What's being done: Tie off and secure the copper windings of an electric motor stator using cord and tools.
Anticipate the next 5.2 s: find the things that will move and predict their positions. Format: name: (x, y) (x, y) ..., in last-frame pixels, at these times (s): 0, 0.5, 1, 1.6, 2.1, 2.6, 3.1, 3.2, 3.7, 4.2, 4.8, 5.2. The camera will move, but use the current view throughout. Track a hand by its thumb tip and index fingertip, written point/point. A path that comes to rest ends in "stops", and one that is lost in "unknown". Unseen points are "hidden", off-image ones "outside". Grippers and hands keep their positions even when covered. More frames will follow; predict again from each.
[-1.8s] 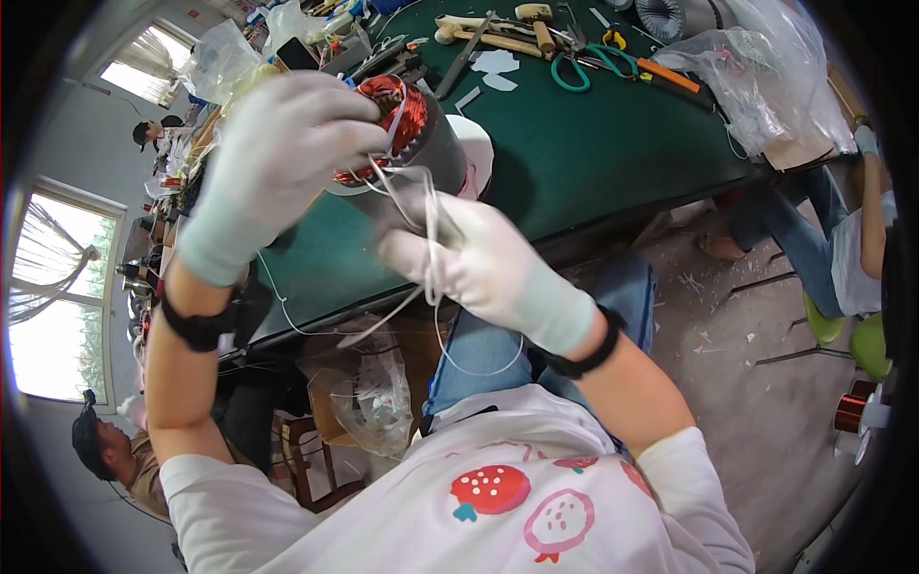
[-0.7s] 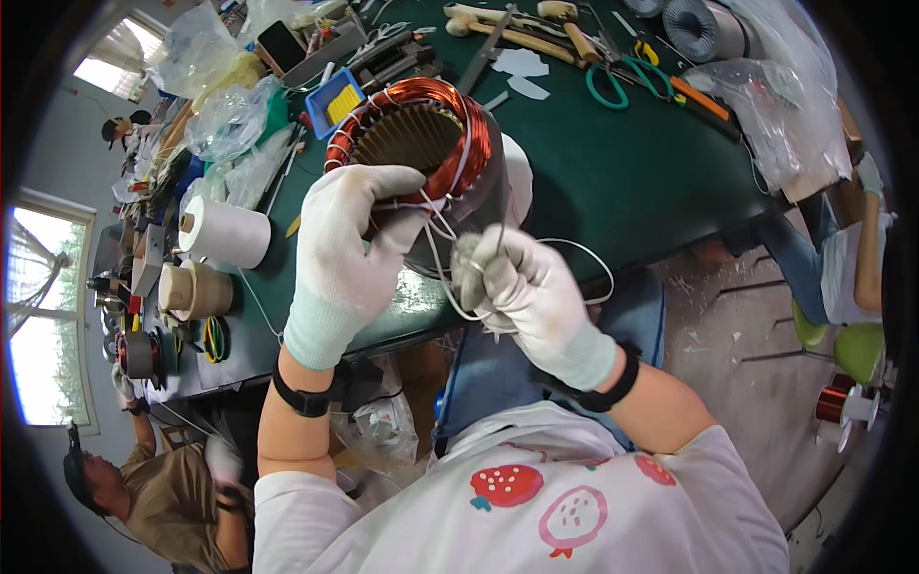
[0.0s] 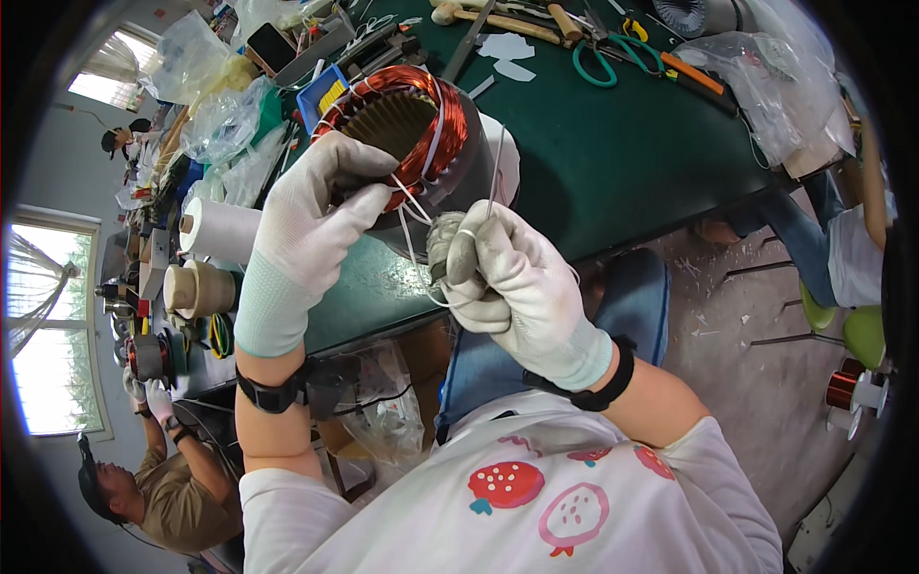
motor stator with copper windings: (414, 149) (416, 155) (419, 156) (424, 145) (420, 144) (420, 144) (420, 144) (408, 143) (403, 161) (416, 153) (423, 150) (445, 139)
white binding cord: (414, 210) (413, 218) (535, 239) (414, 204) (444, 205) (543, 257) (459, 194) (403, 179) (503, 264) (499, 247) (444, 254) (481, 263)
metal lacing needle: (495, 172) (426, 252) (443, 261) (467, 273) hidden hidden hidden (518, 113) hidden hidden hidden hidden
left hand: (380, 191)/(386, 166) (393, 198)/(388, 171) (372, 170)/(360, 158) (351, 139)/(372, 120) (261, 77)/(295, 49) (391, 194)/(416, 176) (400, 203)/(374, 163) (390, 205)/(378, 172) (374, 176)/(369, 163) (368, 189)/(368, 168) (379, 116)/(401, 109) (378, 179)/(413, 154)
right hand: (498, 214)/(461, 257) (433, 277)/(430, 284) (836, 404)/(844, 381) (457, 252)/(416, 263) (475, 230)/(440, 233) (855, 336)/(853, 319) (506, 240)/(500, 240) (462, 219)/(436, 249) (680, 283)/(654, 258) (635, 274)/(605, 245) (432, 213)/(461, 223) (507, 304)/(490, 263)

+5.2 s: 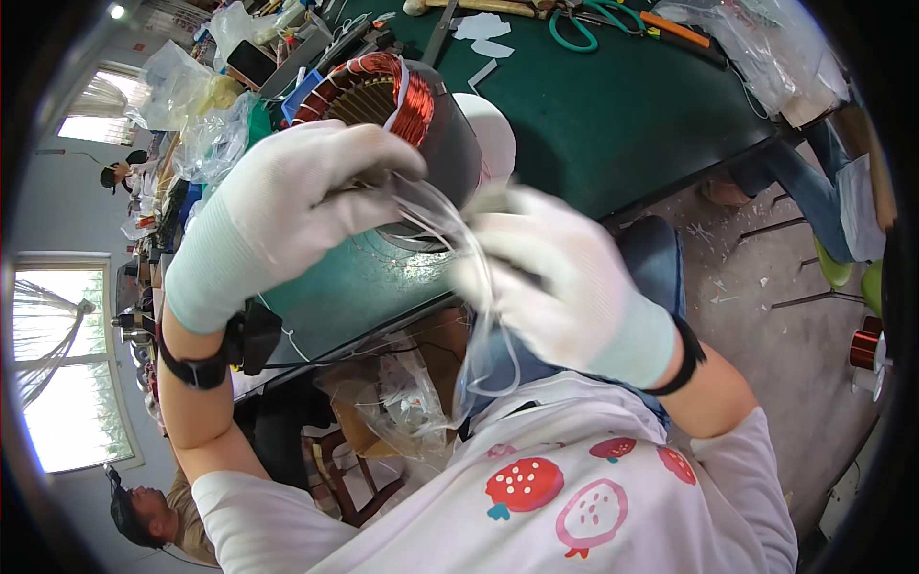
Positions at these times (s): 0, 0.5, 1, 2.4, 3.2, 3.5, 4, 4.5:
motor stator with copper windings: (405, 122) (405, 122) (345, 106) (392, 144) (373, 139) (370, 136) (363, 139) (363, 139)
white binding cord: (459, 244) (529, 199) (370, 178) (534, 254) (407, 215) (386, 219) (417, 190) (580, 199)
metal lacing needle: hidden hidden hidden hidden (437, 247) (400, 216) (478, 267) hidden
left hand: (342, 174)/(375, 143) (299, 172)/(306, 150) (373, 188)/(364, 154) (349, 172)/(343, 152) (358, 182)/(352, 157) (355, 184)/(352, 158) (233, 78)/(253, 53) (371, 193)/(393, 172)
right hand: (493, 285)/(470, 243) (804, 239)/(802, 242) (413, 210)/(401, 250) (809, 259)/(808, 239) (453, 277)/(430, 302) (423, 250)/(398, 272) (464, 201)/(420, 221) (876, 263)/(878, 255)

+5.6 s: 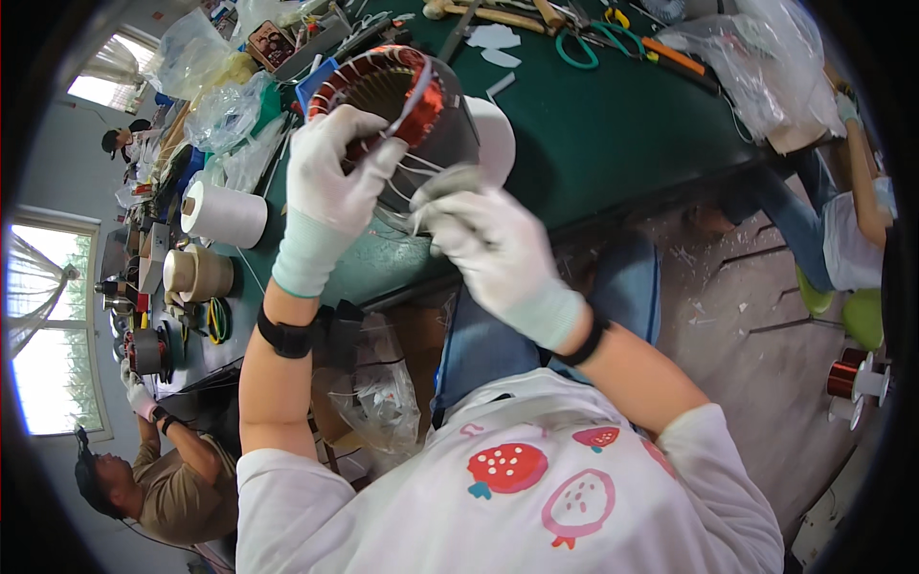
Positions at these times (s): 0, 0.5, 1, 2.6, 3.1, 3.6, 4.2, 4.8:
motor stator with copper windings: (399, 122) (405, 125) (409, 119) (383, 110) (393, 122) (404, 118) (389, 103) (389, 103)
white binding cord: (414, 172) (518, 223) (408, 155) (401, 156) (400, 217) (456, 195) (479, 199) (453, 167)
metal lacing needle: hidden hidden (455, 229) hidden hidden (529, 253) (395, 99) (395, 118)
left hand: (388, 146)/(375, 126) (378, 157)/(366, 135) (361, 102)/(370, 107) (382, 166)/(376, 142) (372, 151)/(360, 151) (372, 151)/(365, 126) (385, 162)/(390, 127) (372, 170)/(391, 133)
right hand: (431, 230)/(427, 222) (740, 247)/(724, 217) (438, 175)/(402, 195) (427, 169)/(416, 206) (796, 280)/(787, 253) (551, 187)/(517, 188) (433, 100)/(433, 84) (444, 108)/(432, 93)

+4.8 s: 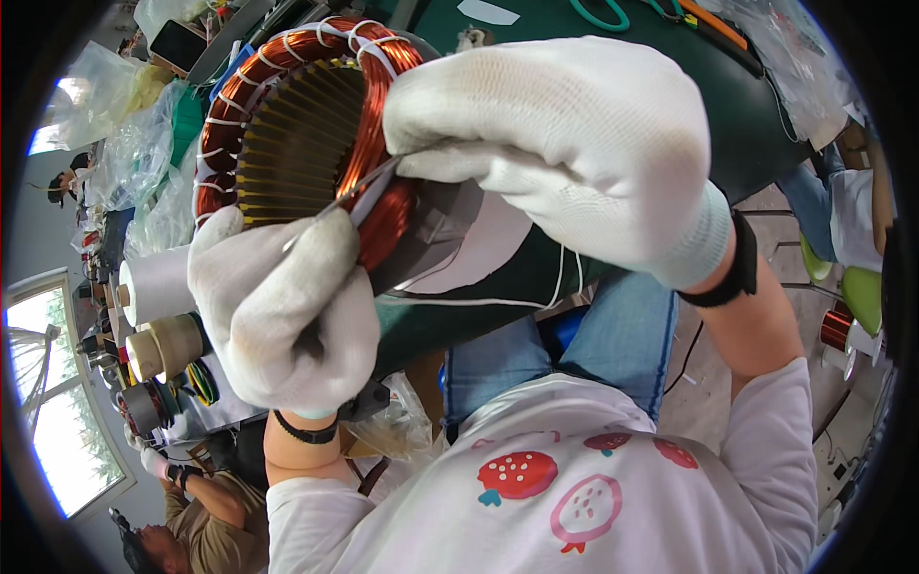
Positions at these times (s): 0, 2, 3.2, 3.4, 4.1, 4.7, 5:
motor stator with copper windings: (327, 151) (327, 201) (360, 177) (364, 175) (353, 172) (362, 225) (362, 225)
white binding cord: (481, 303) (436, 313) (584, 202) (526, 236) (414, 239) (587, 293) (674, 198)
metal lacing needle: (345, 198) hidden hidden hidden (478, 273) hidden hidden
left hand: (327, 261)/(344, 228) (540, 428)/(579, 429) (338, 231)/(307, 205) (331, 239)/(308, 204) (237, 110)/(264, 90) (101, 303)/(104, 233) (363, 261)/(391, 238)
right hand: (443, 156)/(414, 131) (632, 278)/(599, 253) (864, 320)/(861, 302) (754, 257)/(730, 219) (508, 311)/(442, 310) (522, 399)/(396, 272) unknown

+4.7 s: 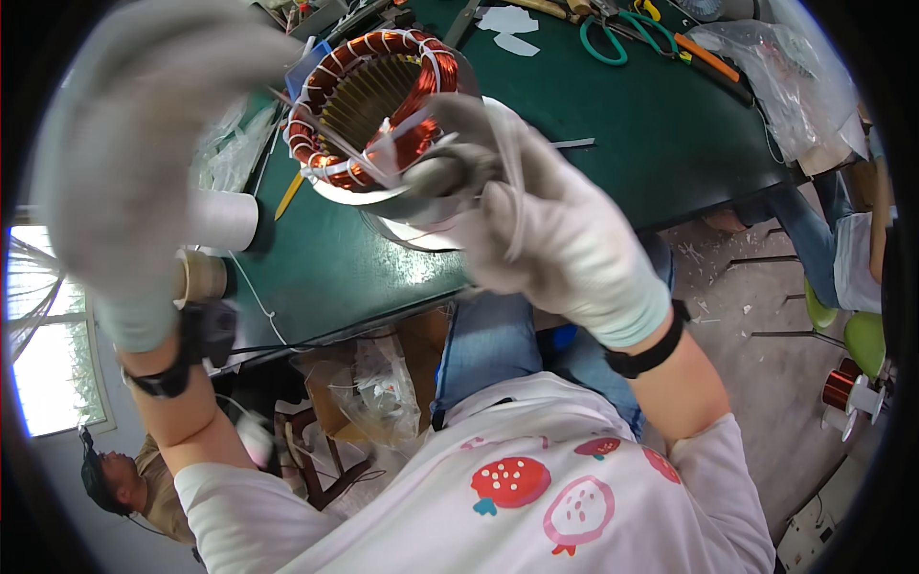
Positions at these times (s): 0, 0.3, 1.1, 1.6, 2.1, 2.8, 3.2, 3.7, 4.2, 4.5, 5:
motor stator with copper windings: (385, 122) (385, 122) (362, 112) (368, 113) (366, 119) (384, 108) (397, 115) (397, 125) (395, 124) (381, 126) (381, 126)
white binding cord: (505, 172) (614, 165) (401, 177) (389, 174) (383, 151) (398, 196) (392, 198) (584, 222) (397, 187) (438, 209) (455, 166)
metal lacing needle: hidden hidden hidden (468, 84) (481, 47) (438, 194) (375, 296) (395, 250) (420, 198) (484, 258) (458, 222)
left hand: (222, 132)/(253, 92) (380, 176)/(399, 154) (389, 195)/(375, 156) (376, 176)/(369, 158) (370, 174)/(356, 155) (382, 145)/(372, 138) (371, 159)/(362, 152) (351, 160)/(349, 147) (326, 125)/(345, 105) (264, 71)/(300, 49) (202, 99)/(222, 72)
right hand: (460, 233)/(398, 168) (879, 272)/(881, 249) (420, 248)/(422, 265) (466, 177)/(424, 233) (501, 122)/(445, 187) (453, 239)/(432, 276) (409, 281)/(418, 277) (840, 287)/(830, 270) (434, 222)/(399, 231) (468, 208)/(443, 203) (494, 238)/(414, 153)

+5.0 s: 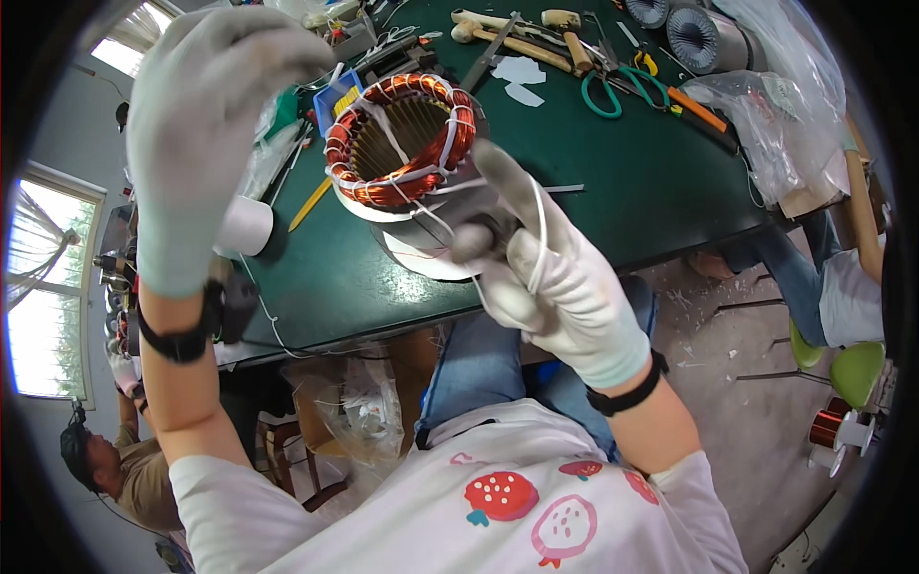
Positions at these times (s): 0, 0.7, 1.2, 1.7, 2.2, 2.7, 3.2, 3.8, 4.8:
motor stator with copper windings: (411, 155) (411, 155) (419, 159) (430, 155) (420, 153) (425, 147) (419, 152) (430, 147) (432, 156)
white binding cord: (467, 194) (423, 198) (432, 219) (430, 208) (423, 204) (425, 206) (416, 201) (420, 207) (471, 316)
metal lacing needle: (464, 243) (435, 196) (520, 201) (483, 241) (510, 184) (455, 230) (474, 246) hidden hidden
left hand: (276, 106)/(296, 89) (472, 317)/(490, 294) (419, 231)/(411, 194) (402, 189)/(406, 180) (393, 199)/(396, 177) (407, 207)/(402, 179) (397, 201)/(403, 176) (411, 181)/(410, 160) (388, 139)/(408, 130)
right hand: (490, 249)/(436, 181) (482, 221)/(469, 251) (504, 227)/(465, 256) (477, 243)/(442, 266) (504, 226)/(469, 254) (428, 291)/(434, 291) (442, 279)/(429, 299) (404, 297)/(420, 282) (452, 212)/(454, 231)

